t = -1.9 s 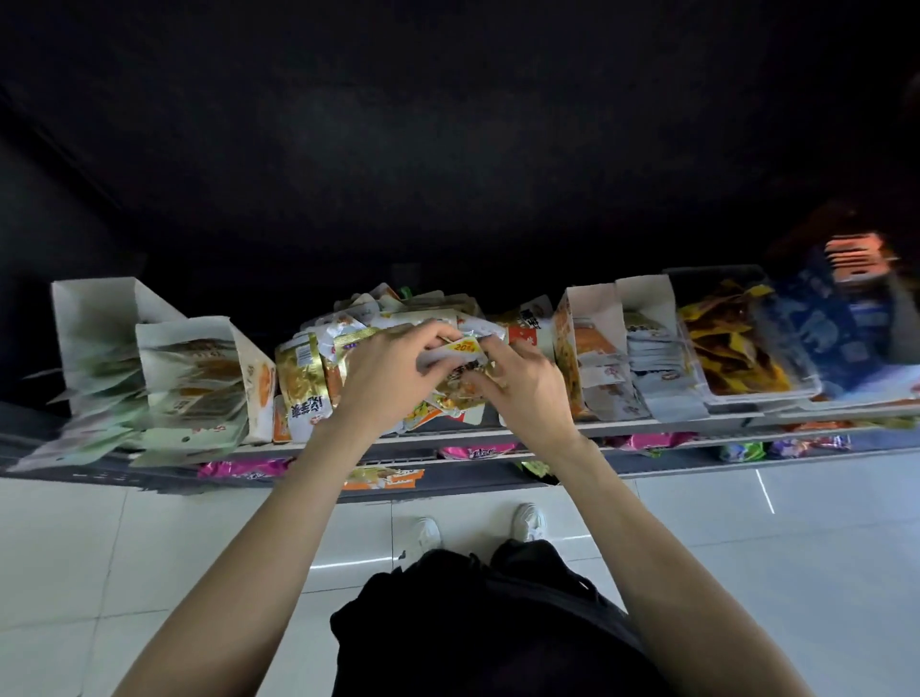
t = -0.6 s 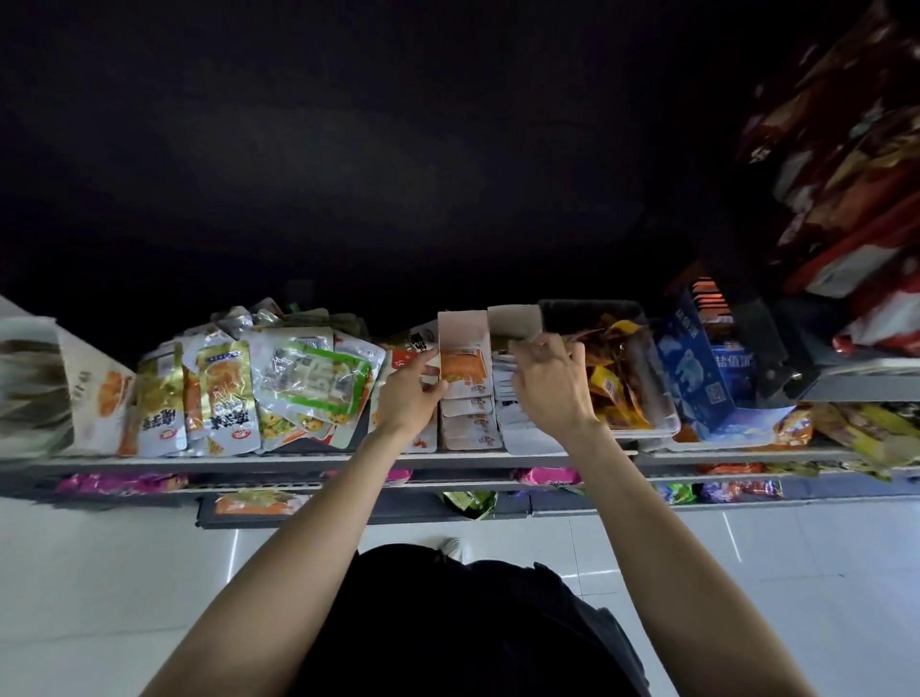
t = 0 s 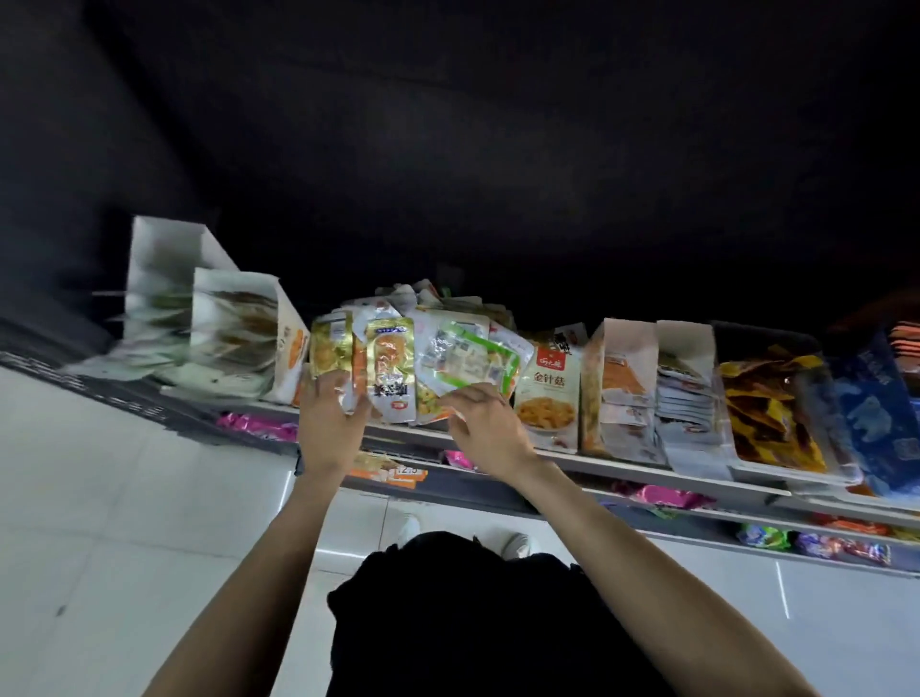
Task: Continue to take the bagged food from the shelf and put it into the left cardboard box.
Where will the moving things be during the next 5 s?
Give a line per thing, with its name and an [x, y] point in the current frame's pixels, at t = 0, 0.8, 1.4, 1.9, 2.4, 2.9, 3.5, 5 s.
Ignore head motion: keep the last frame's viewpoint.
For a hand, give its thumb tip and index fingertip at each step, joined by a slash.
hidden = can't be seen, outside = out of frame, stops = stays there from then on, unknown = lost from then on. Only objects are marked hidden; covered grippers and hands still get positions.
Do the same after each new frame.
gold and white snack packet: [390, 369] [396, 360] [577, 406] [693, 364] [666, 353] hidden hidden hidden
gold and white snack packet: [332, 354] [332, 354] [332, 354] [332, 354] [332, 354] [332, 354] [332, 354] [744, 374]
left hand: [365, 396]/[348, 380] [340, 391]/[332, 363] [551, 388]/[560, 377] [606, 373]/[593, 332] [603, 369]/[593, 333] [611, 358]/[601, 340] [363, 397]/[331, 371] [591, 370]/[572, 345]
right hand: [453, 415]/[438, 400] [409, 362]/[421, 358] [602, 422]/[599, 406] [745, 390]/[724, 364] [694, 358]/[667, 346] [746, 368]/[730, 351] [415, 405]/[403, 372] [786, 396]/[779, 377]

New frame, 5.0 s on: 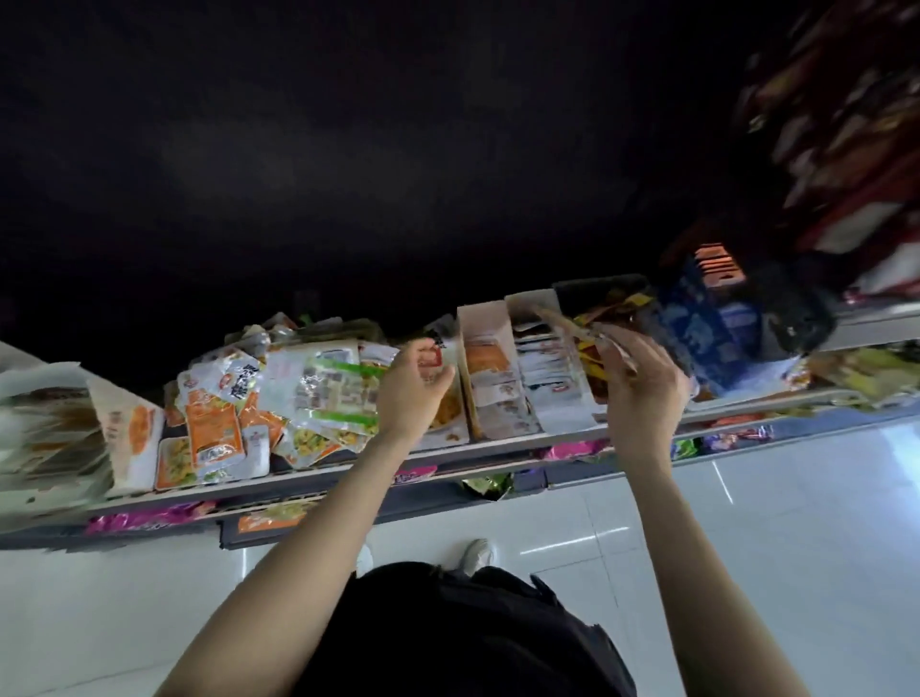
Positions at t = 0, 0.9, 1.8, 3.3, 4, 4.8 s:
gold and white snack packet: [578, 332] [536, 313] hidden hidden hidden hidden
green-edged snack packet: [331, 391] [331, 391] [350, 383] [169, 489] outside outside
left hand: [455, 363]/[435, 343] [471, 357]/[456, 331] [373, 392]/[360, 380] [118, 501]/[111, 507] outside outside
right hand: [607, 344]/[598, 328] [553, 334]/[546, 318] [446, 392]/[425, 378] [144, 475]/[162, 376] outside outside

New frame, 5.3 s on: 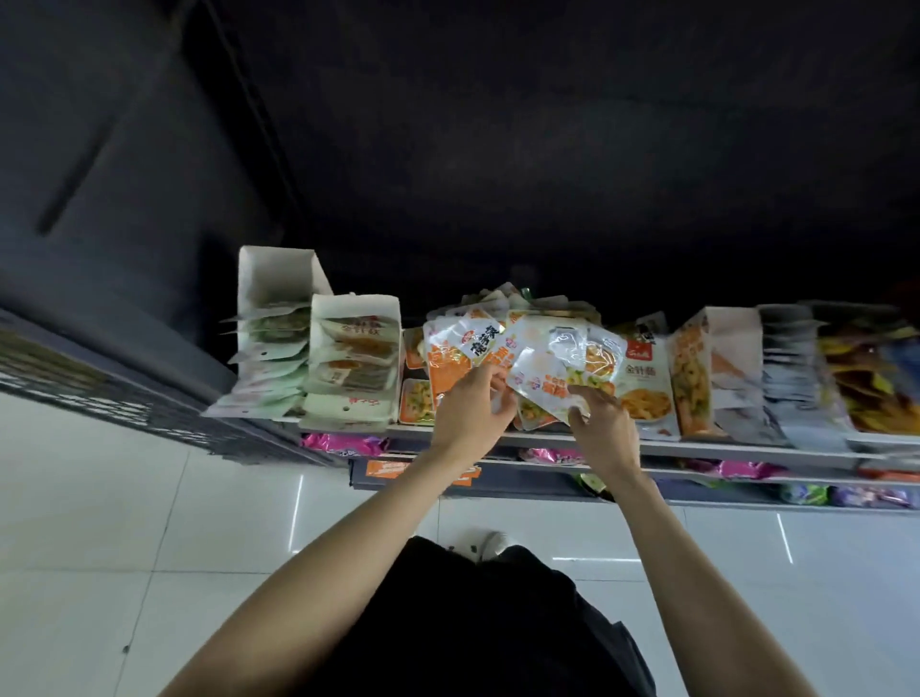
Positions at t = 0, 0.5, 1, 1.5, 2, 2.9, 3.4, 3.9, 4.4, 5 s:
white and orange snack packet: [553, 385] [576, 386] [582, 389] [713, 368] [808, 359] hidden hidden hidden hidden hidden
white and orange snack packet: hidden hidden hidden hidden [568, 391] [569, 394] [656, 396] [814, 344] [750, 348] hidden
left hand: [514, 395]/[506, 375] [535, 366]/[525, 354] [540, 381]/[522, 361] [652, 385]/[650, 366] [732, 377]/[703, 338] [541, 380]/[508, 360] [660, 387]/[659, 387] [722, 357]/[690, 329] [716, 363]/[701, 330] [633, 414]/[608, 393]
right hand: [577, 409]/[570, 388] [580, 419]/[571, 387] [582, 406]/[587, 364] [701, 385]/[741, 362] [829, 387]/[823, 370] [604, 410]/[585, 381] [657, 407]/[665, 370] [845, 363]/[845, 377] [776, 379]/[747, 367] [662, 434]/[654, 390]

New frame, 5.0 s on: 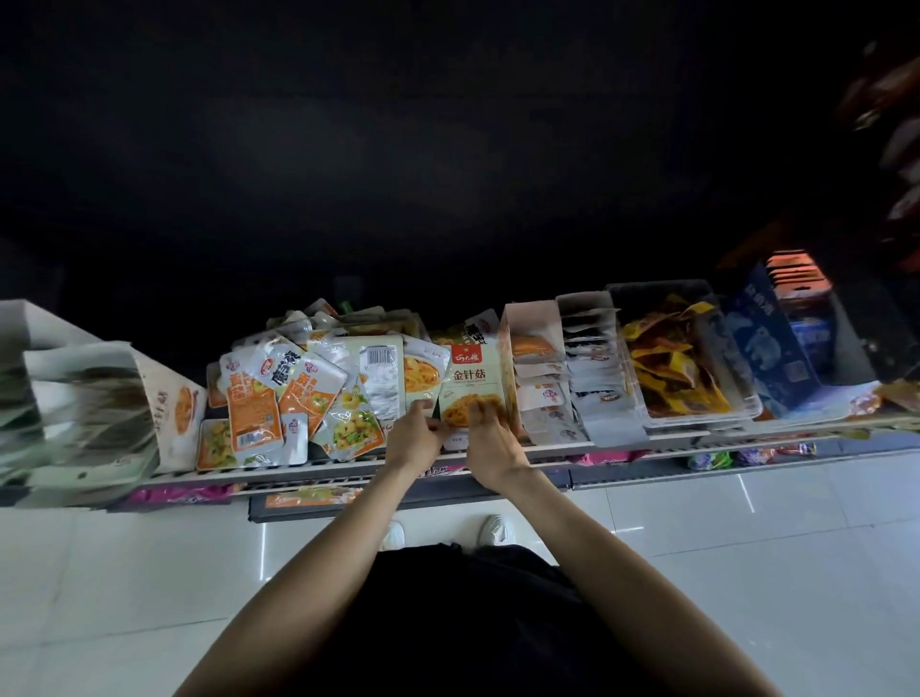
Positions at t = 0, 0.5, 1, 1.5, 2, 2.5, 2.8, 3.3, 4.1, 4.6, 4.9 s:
pale green enoki mushroom pouch: [471, 389] [465, 371] [513, 411] [443, 440] [146, 345] [37, 380] [82, 389] [93, 376] stops
white and orange snack packet: [253, 408] [253, 408] [253, 408] [253, 408] [253, 408] [253, 408] [253, 408] [253, 408] [234, 400] [222, 420] [269, 423]
left hand: [452, 423]/[432, 403] [435, 384]/[437, 366] [470, 382]/[482, 370] [371, 416]/[363, 404] [26, 426]/outside [78, 416]/[85, 408] [74, 411]/[80, 405] [164, 428]/[164, 420] [264, 413]/[252, 425] [171, 442]/[204, 430] [224, 437]/[235, 422]
right hand: [479, 442]/[473, 395] [498, 402]/[499, 366] [543, 407]/[552, 396] [481, 426]/[482, 423] [201, 352]/[205, 349] [89, 362]/[63, 369] [102, 357]/[84, 358] [302, 411]/[292, 388] [323, 427]/[325, 397] [225, 404]/[258, 367] [287, 418]/[306, 391]

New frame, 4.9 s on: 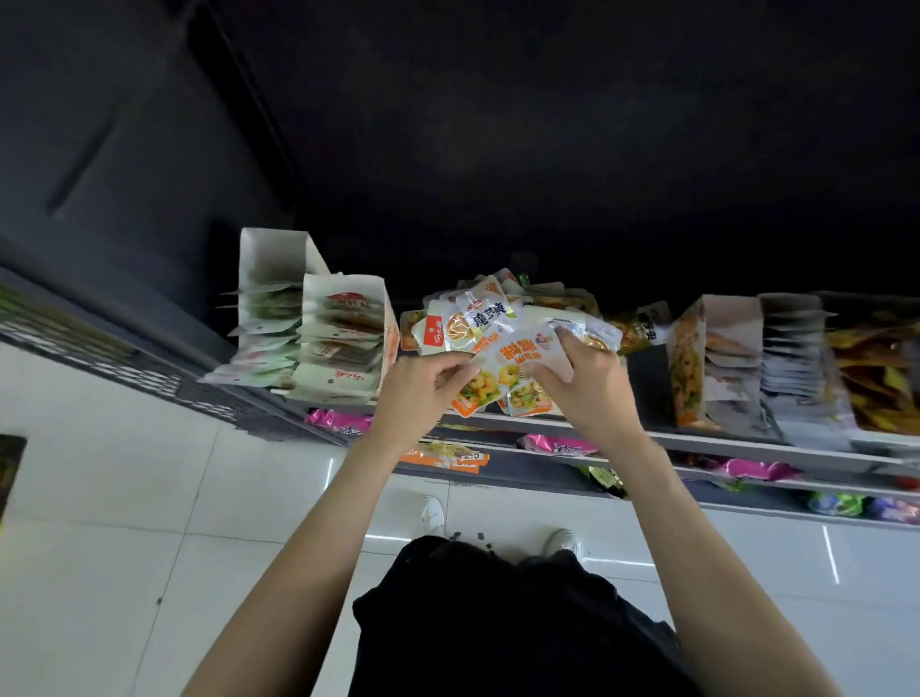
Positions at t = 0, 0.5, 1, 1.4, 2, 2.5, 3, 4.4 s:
white and orange snack packet: [506, 364] [804, 331] [724, 349] hidden hidden hidden hidden hidden
white and orange snack packet: [437, 386] [437, 386] [437, 386] [437, 386] [442, 385] [517, 380] [815, 332] hidden
left hand: [476, 367]/[475, 358] [698, 359]/[688, 335] [718, 358]/[706, 341] [609, 362]/[598, 349] [465, 399]/[466, 349] [524, 376]/[527, 359] [700, 346]/[679, 310] [499, 387]/[470, 353]
right hand: [529, 361]/[543, 341] [870, 355]/[853, 325] [752, 376]/[735, 364] [713, 381]/[695, 356] [532, 415]/[524, 385] [535, 388]/[542, 349] [858, 353]/[848, 362] [554, 414]/[535, 382]

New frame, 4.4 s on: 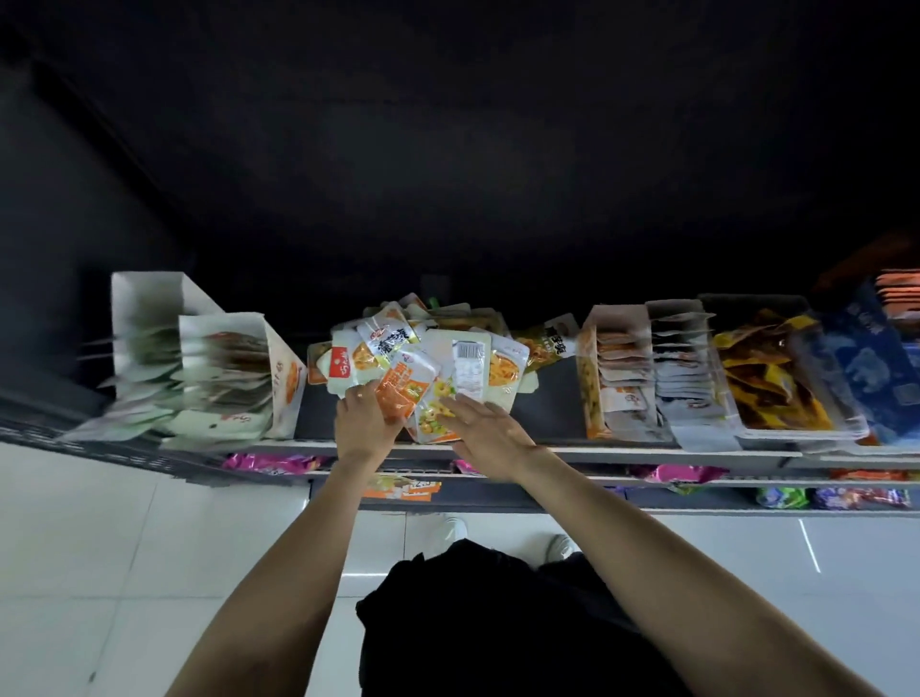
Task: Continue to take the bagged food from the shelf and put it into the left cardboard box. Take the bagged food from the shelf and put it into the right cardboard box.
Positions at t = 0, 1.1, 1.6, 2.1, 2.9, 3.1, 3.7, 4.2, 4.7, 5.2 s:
white and orange snack packet: [402, 387] [575, 366] [645, 306] [631, 327] [622, 315] [611, 320] [628, 314] hidden hidden hidden
white and orange snack packet: [436, 410] [436, 410] [436, 410] [436, 410] [436, 410] [436, 410] [436, 410] [436, 410] [435, 387] [437, 386]
silver and yellow konjac packet: [387, 335] [387, 335] [387, 335] [387, 335] [387, 335] [387, 335] [387, 335] [387, 335] [387, 335] [367, 379]
left hand: [405, 413]/[374, 381] [534, 388]/[554, 374] [603, 344]/[591, 328] [623, 335]/[621, 322] [612, 313]/[599, 311] [595, 324]/[591, 311] [614, 317]/[610, 311] [451, 413]/[433, 387] [427, 414]/[411, 389] [440, 410]/[411, 393]
right hand: [455, 437]/[437, 406] [631, 362]/[627, 356] [698, 302]/[667, 295] [676, 329]/[655, 327] [639, 300]/[626, 302] [623, 313]/[613, 310] [661, 325]/[646, 325] [508, 409]/[505, 386] [454, 406]/[470, 377] [458, 409]/[464, 388]

